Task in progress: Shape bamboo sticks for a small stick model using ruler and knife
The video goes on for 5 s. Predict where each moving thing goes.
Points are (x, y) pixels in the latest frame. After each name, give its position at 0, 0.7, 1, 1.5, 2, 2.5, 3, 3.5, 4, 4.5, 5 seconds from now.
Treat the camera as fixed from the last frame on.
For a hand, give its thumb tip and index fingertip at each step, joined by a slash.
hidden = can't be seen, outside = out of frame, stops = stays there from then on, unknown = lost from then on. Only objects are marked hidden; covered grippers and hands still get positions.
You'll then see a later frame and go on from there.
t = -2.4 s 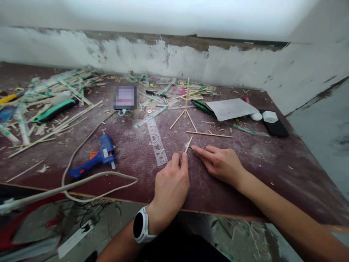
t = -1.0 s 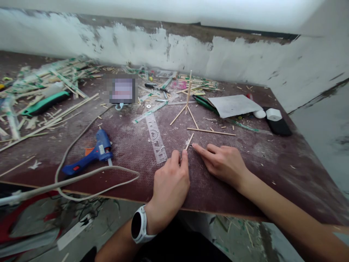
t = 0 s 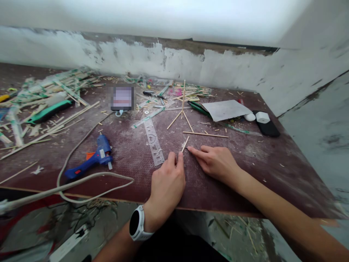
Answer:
thin bamboo stick: (183, 151) (183, 160) (182, 154) (178, 151) (179, 153) (176, 152) (172, 147) (175, 148) (174, 149) (177, 148) (177, 148)
thin bamboo stick: (206, 135) (206, 135) (206, 135) (206, 135) (206, 135) (206, 135) (206, 135) (206, 135) (206, 133) (205, 142) (210, 163)
slim craft knife: (190, 150) (223, 140) (225, 142) (233, 146) stops
left hand: (177, 167)/(180, 154) (178, 163)/(177, 167) (179, 158)/(178, 162) (192, 158)/(195, 157) (193, 158)/(198, 152) (192, 156)/(195, 150) (188, 161)/(198, 161) (184, 156)/(189, 154) (180, 154)/(186, 153) (190, 150)/(198, 140) (209, 173)/(207, 176)
right hand: (196, 157)/(188, 149) (218, 139)/(215, 135) (206, 152)/(200, 143) (204, 157)/(200, 154) (203, 159)/(196, 150) (203, 157)/(196, 149) (228, 135)/(225, 133) (220, 136)/(219, 137) (222, 135)/(220, 137) (223, 140)/(229, 137) (223, 145)/(229, 142)

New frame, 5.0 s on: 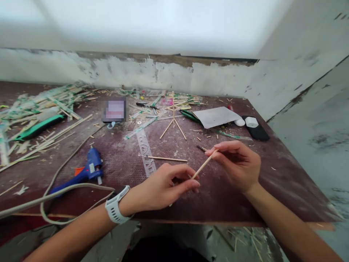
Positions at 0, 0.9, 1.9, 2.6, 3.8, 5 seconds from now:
thin bamboo stick: (167, 159) (167, 159) (166, 165) (198, 135) stops
thin bamboo stick: (196, 173) (194, 181) (191, 175) (181, 172) (175, 166) (175, 166)
slim craft knife: (210, 154) (210, 154) (210, 154) (211, 155) (203, 157) (198, 162)
left hand: (199, 183)/(198, 186) (201, 186)/(198, 195) (197, 178)/(196, 193) (190, 167)/(188, 177) (178, 166)/(175, 171) (179, 166)/(176, 170)
right hand: (211, 153)/(216, 150) (207, 154)/(209, 151) (186, 168)/(185, 168) (207, 148)/(209, 148) (197, 156)/(196, 155) (193, 162)/(187, 157)

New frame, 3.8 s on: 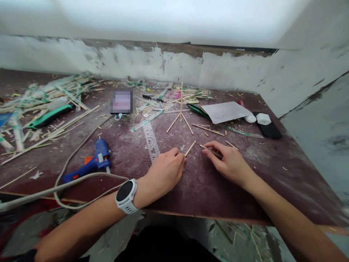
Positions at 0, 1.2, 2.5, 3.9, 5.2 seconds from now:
slim craft knife: (214, 152) (208, 157) stops
right hand: (204, 151)/(203, 150) (200, 157)/(193, 152) stops

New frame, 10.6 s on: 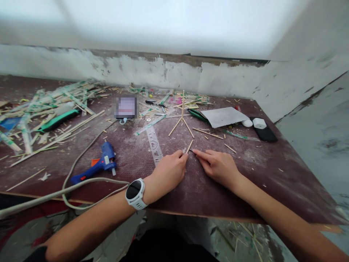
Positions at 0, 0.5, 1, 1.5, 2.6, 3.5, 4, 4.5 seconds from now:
thin bamboo stick: (184, 159) (183, 157) (182, 157) (183, 157) (190, 164) stops
left hand: (184, 162)/(186, 161) (183, 162)/(183, 161) (184, 162)/(182, 160) (184, 159)/(181, 160) (190, 168)/(190, 164) (191, 167)/(191, 162) stops
right hand: (201, 158)/(193, 151) (198, 156)/(192, 149) (198, 157)/(191, 149) (199, 156)/(191, 149) (205, 157)/(198, 152) (207, 163)/(196, 154) (207, 162)/(195, 154) (209, 164)/(195, 155)

